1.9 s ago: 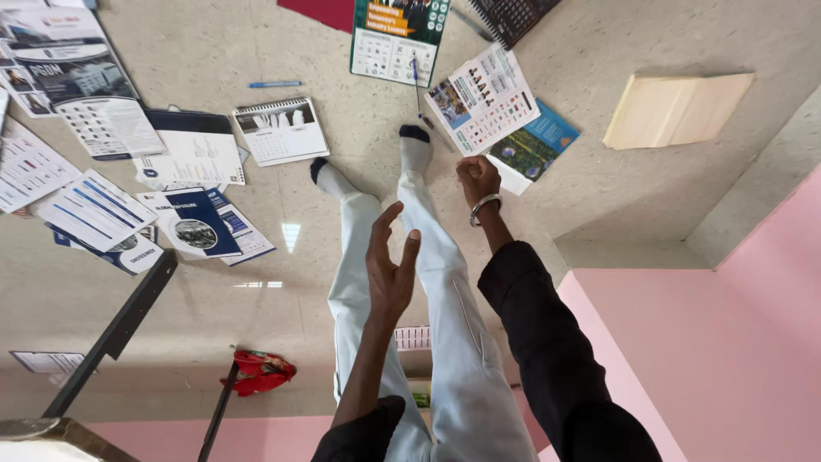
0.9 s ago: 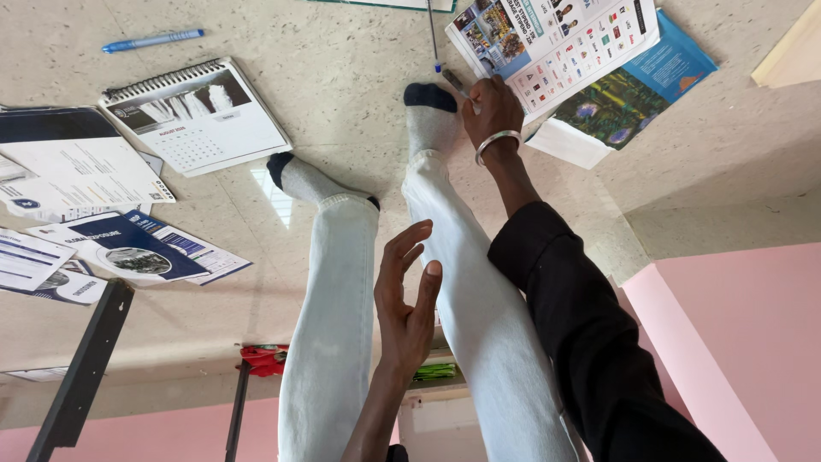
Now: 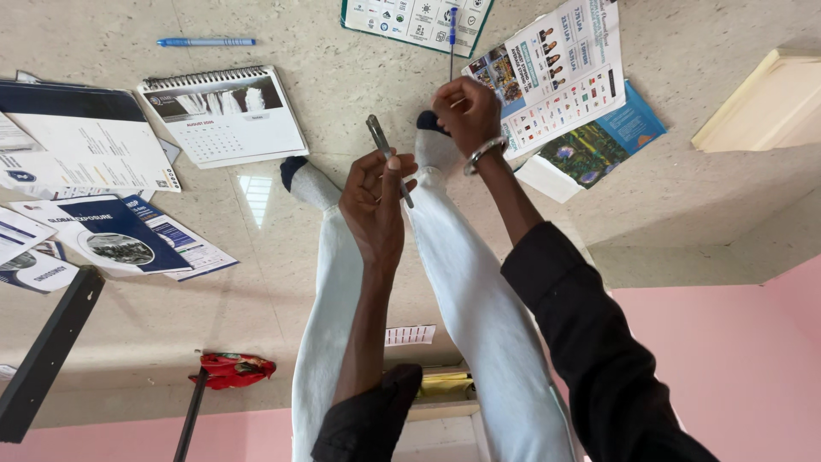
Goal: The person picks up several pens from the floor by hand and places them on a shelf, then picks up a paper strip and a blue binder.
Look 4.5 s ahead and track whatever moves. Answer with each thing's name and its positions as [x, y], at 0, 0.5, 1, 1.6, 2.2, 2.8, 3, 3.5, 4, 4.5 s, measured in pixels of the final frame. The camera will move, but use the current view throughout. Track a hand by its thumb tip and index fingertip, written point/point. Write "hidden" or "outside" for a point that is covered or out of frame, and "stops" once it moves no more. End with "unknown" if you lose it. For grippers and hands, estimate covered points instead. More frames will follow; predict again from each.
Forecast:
dark grey pen: [389, 158] [379, 150] [335, 191] [228, 238] [182, 204] [221, 151] [226, 154] [177, 181] [153, 199] [199, 193]
clear pen with dark blue cap: [453, 49] [452, 32] [362, 140] [133, 294] [29, 220] [116, 123] [127, 129] [30, 181] outside [30, 218]
light blue pen: [207, 42] [207, 42] [207, 42] [207, 42] [207, 42] outside outside [115, 26] [51, 227] [139, 212]
left hand: [394, 160]/[392, 154] [387, 152]/[383, 147] [339, 192]/[343, 172] [250, 248]/[261, 222] [198, 204]/[208, 182] [238, 151]/[251, 136] [241, 153]/[251, 139] [181, 183]/[199, 163] [161, 214]/[186, 175] [222, 213]/[229, 177]
right hand: [434, 99]/[439, 96] [459, 59]/[468, 60] [410, 167]/[410, 153] [277, 262]/[273, 247] [323, 74]/[329, 72] outside outside [267, 108]/[272, 98] [250, 258]/[256, 232] [259, 260]/[275, 231]

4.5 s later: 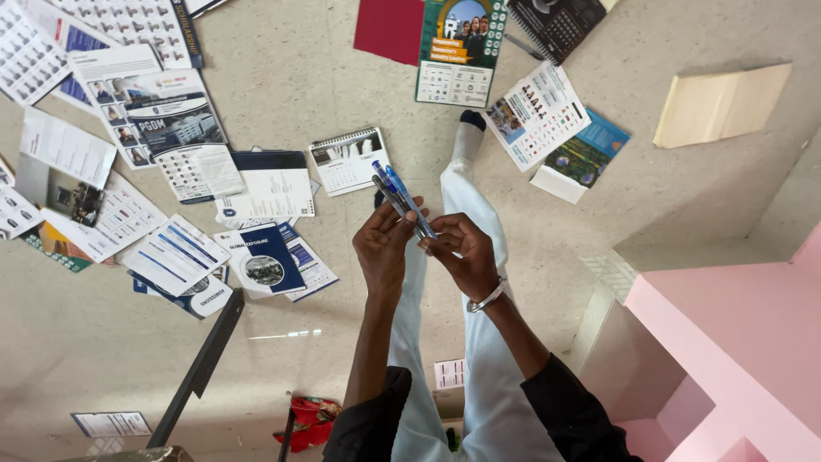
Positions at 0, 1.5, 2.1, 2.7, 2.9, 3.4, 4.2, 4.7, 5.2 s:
dark grey pen: [398, 205] [438, 142] [440, 136] [435, 124] [436, 128] [413, 117] [420, 22] [425, 12] [418, 12]
clear pen with dark blue cap: [403, 198] [441, 141] [437, 126] [440, 125] [443, 127] [421, 110] [430, 25] [432, 5] [426, 10]
light blue pen: [410, 203] [453, 140] [450, 124] [453, 126] [455, 126] [430, 107] [439, 18] outside [438, 1]
silver-grey pen: [523, 47] [523, 47] [475, 54] [493, 116] [476, 120] [442, 105] [437, 24] outside outside
left hand: [414, 213]/[408, 196] [459, 153]/[453, 147] [455, 134]/[451, 132] [451, 141]/[452, 137] [455, 150]/[454, 146] [434, 138]/[435, 125] [428, 53]/[446, 37] [446, 17]/[459, 29] [440, 11]/[449, 20]
right hand: [427, 242]/[433, 226] [489, 82]/[493, 81] [471, 67]/[482, 63] [480, 142]/[486, 129] [464, 150]/[468, 136] [444, 137]/[448, 123] [441, 100]/[446, 71] [452, 80]/[456, 49] [487, 30]/[483, 30]

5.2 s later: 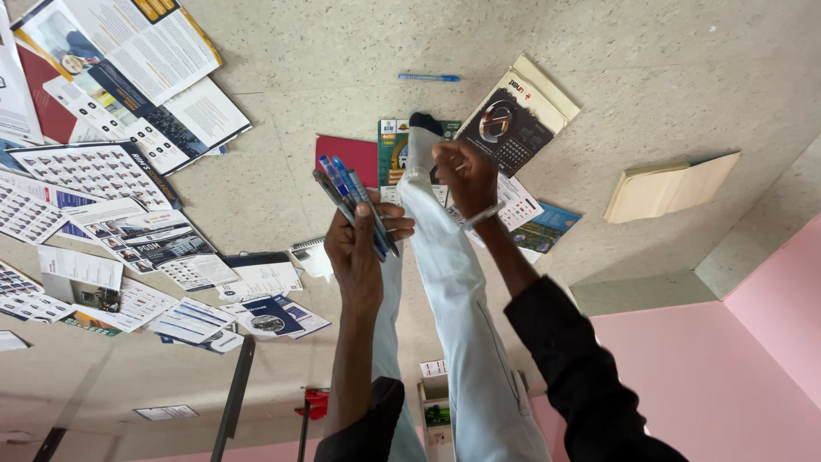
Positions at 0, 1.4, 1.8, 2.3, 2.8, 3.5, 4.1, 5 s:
dark grey pen: [340, 204] [349, 199] [315, 191] [223, 177] [72, 55] outside [182, 8] outside
clear pen with dark blue cap: [349, 200] [354, 191] [320, 180] [227, 165] hidden hidden hidden hidden
light blue pen: [358, 199] [363, 189] [330, 178] [236, 161] hidden hidden hidden hidden
silver-grey pen: [371, 208] [377, 192] hidden hidden hidden hidden hidden hidden
blue patterned pen: [428, 77] [419, 123] [345, 171] [248, 152] [106, 26] outside outside outside
left hand: [361, 206]/[378, 198] [376, 195]/[383, 181] [344, 199]/[360, 172] [254, 180]/[278, 166] [96, 45]/[130, 42] outside outside outside
right hand: [438, 154]/[435, 150] [435, 165]/[439, 152] [376, 220]/[378, 204] [264, 202]/[266, 185] [110, 50]/[131, 43] outside outside outside

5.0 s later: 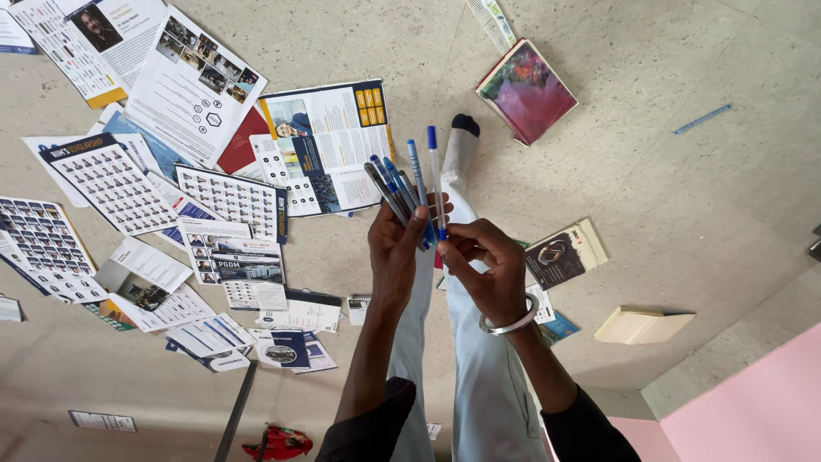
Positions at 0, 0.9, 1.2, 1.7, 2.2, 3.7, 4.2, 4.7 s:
dark grey pen: [389, 195] [401, 178] [396, 169] [418, 167] [430, 171] [388, 129] [417, 156] [352, 83]
blue patterned pen: [419, 187] [416, 175] [425, 176] [441, 177] [455, 178] [418, 124] [452, 167] [387, 92]
white pen with blue cap: [437, 182] [438, 175] [435, 164] [453, 170] [459, 172] [417, 102] [402, 84] [388, 68]
light blue pen with translucent cap: outside outside outside outside outside outside outside [463, 31]
left hand: [421, 210]/[427, 196] [432, 201]/[441, 194] [428, 188]/[434, 184] [444, 194]/[453, 184] [455, 202]/[461, 182] [425, 120]/[444, 139] [468, 164]/[478, 185] [394, 88]/[399, 128]
right hand: [444, 247]/[445, 230] [429, 240]/[448, 206] [435, 232]/[452, 212] [436, 226]/[457, 197] [441, 230]/[446, 200] [480, 29]/[479, 28] outside [424, 86]/[421, 85]

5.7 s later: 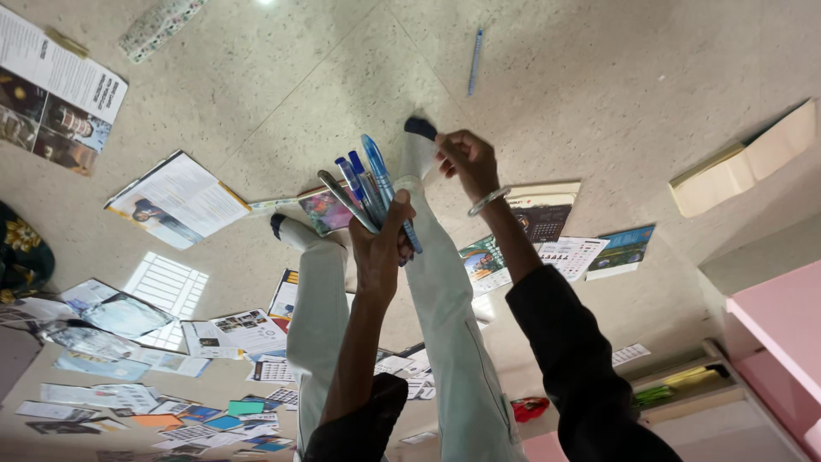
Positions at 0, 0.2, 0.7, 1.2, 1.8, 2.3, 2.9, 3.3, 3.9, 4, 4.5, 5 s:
dark grey pen: [348, 201] [362, 202] [369, 190] [384, 192] [470, 416] outside outside outside outside outside outside outside
blue patterned pen: [394, 211] [413, 201] [420, 189] [441, 201] hidden hidden hidden outside outside outside outside outside
light blue pen with translucent cap: [389, 190] [398, 175] [413, 153] [432, 158] [551, 419] outside outside outside outside outside outside outside
blue patterned pen: [475, 62] [475, 62] [475, 62] outside outside outside outside outside outside outside outside hidden
left hand: [402, 196]/[410, 221] [412, 194]/[424, 230] [419, 182]/[427, 217] [438, 187]/[442, 232] [530, 436]/[483, 447] outside outside outside outside outside outside outside
right hand: [441, 141]/[439, 146] [463, 79]/[465, 90] [473, 29]/[491, 24] [481, 26]/[483, 24] [570, 355]/[568, 331] outside outside outside outside outside outside outside

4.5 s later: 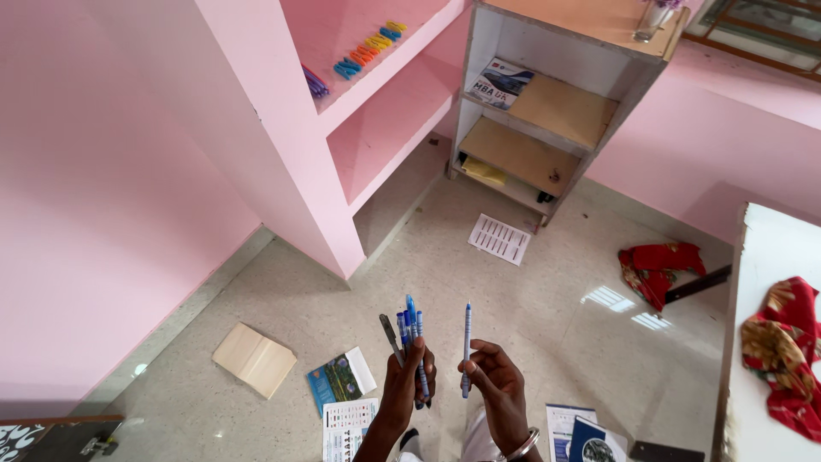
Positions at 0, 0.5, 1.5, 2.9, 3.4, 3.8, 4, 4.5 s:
dark grey pen: [393, 340] [431, 243] [356, 210] [334, 174] [327, 176] [335, 161] stops
blue patterned pen: [422, 354] [459, 245] [382, 198] [352, 160] [347, 161] [353, 150] [359, 152] [362, 157]
white pen with blue cap: hidden hidden [367, 201] [340, 165] hidden hidden hidden hidden
light blue pen with translucent cap: [414, 331] [446, 230] [364, 192] [336, 160] [330, 161] [338, 147] [342, 148] [357, 136]
blue patterned pen: [467, 349] [479, 219] [385, 139] [299, 101] [293, 68] stops
left hand: [417, 338]/[425, 370] [450, 232]/[468, 258] [368, 192]/[393, 202] [341, 158]/[366, 159] [335, 161]/[360, 162] [343, 147]/[367, 152] stops
right hand: [468, 362]/[468, 344] [485, 236]/[475, 232] [405, 167]/[396, 160] [311, 126]/[304, 122] [313, 98]/[307, 92] [345, 136]/[336, 139] [343, 139]/[336, 141] [348, 120]/[345, 119]

